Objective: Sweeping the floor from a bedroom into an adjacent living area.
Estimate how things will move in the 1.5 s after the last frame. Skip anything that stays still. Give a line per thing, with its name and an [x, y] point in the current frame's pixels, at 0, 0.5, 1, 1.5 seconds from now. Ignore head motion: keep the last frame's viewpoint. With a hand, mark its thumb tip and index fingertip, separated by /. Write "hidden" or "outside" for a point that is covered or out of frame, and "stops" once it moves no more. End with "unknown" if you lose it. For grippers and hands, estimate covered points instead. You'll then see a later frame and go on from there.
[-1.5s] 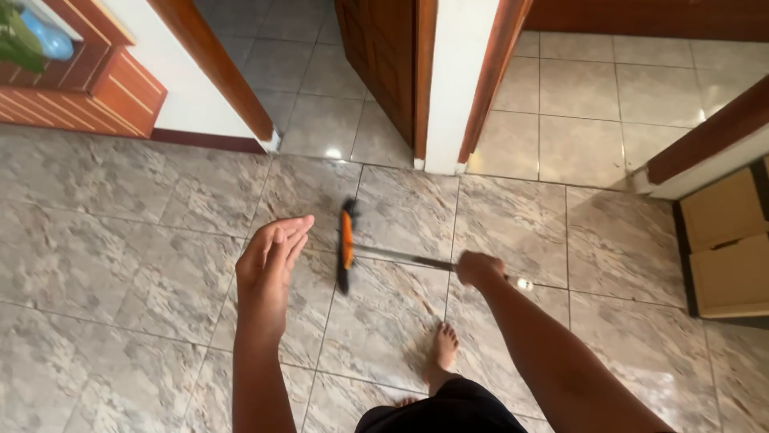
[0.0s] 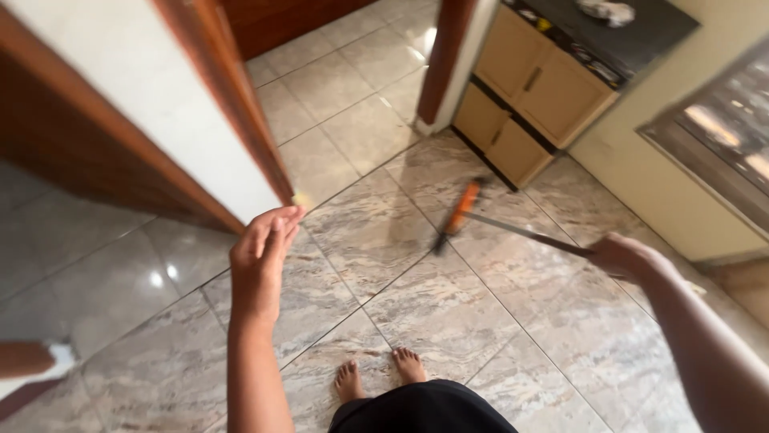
broom with orange head and black bristles: [511, 229] [307, 241] [310, 241] [433, 217]
left hand: [276, 219]/[293, 212] [169, 232]/[195, 224] [214, 175]/[228, 173] [338, 106]/[345, 110]
right hand: [588, 256]/[593, 264] [371, 237]/[379, 245] [367, 222]/[371, 224] [503, 220]/[506, 225]

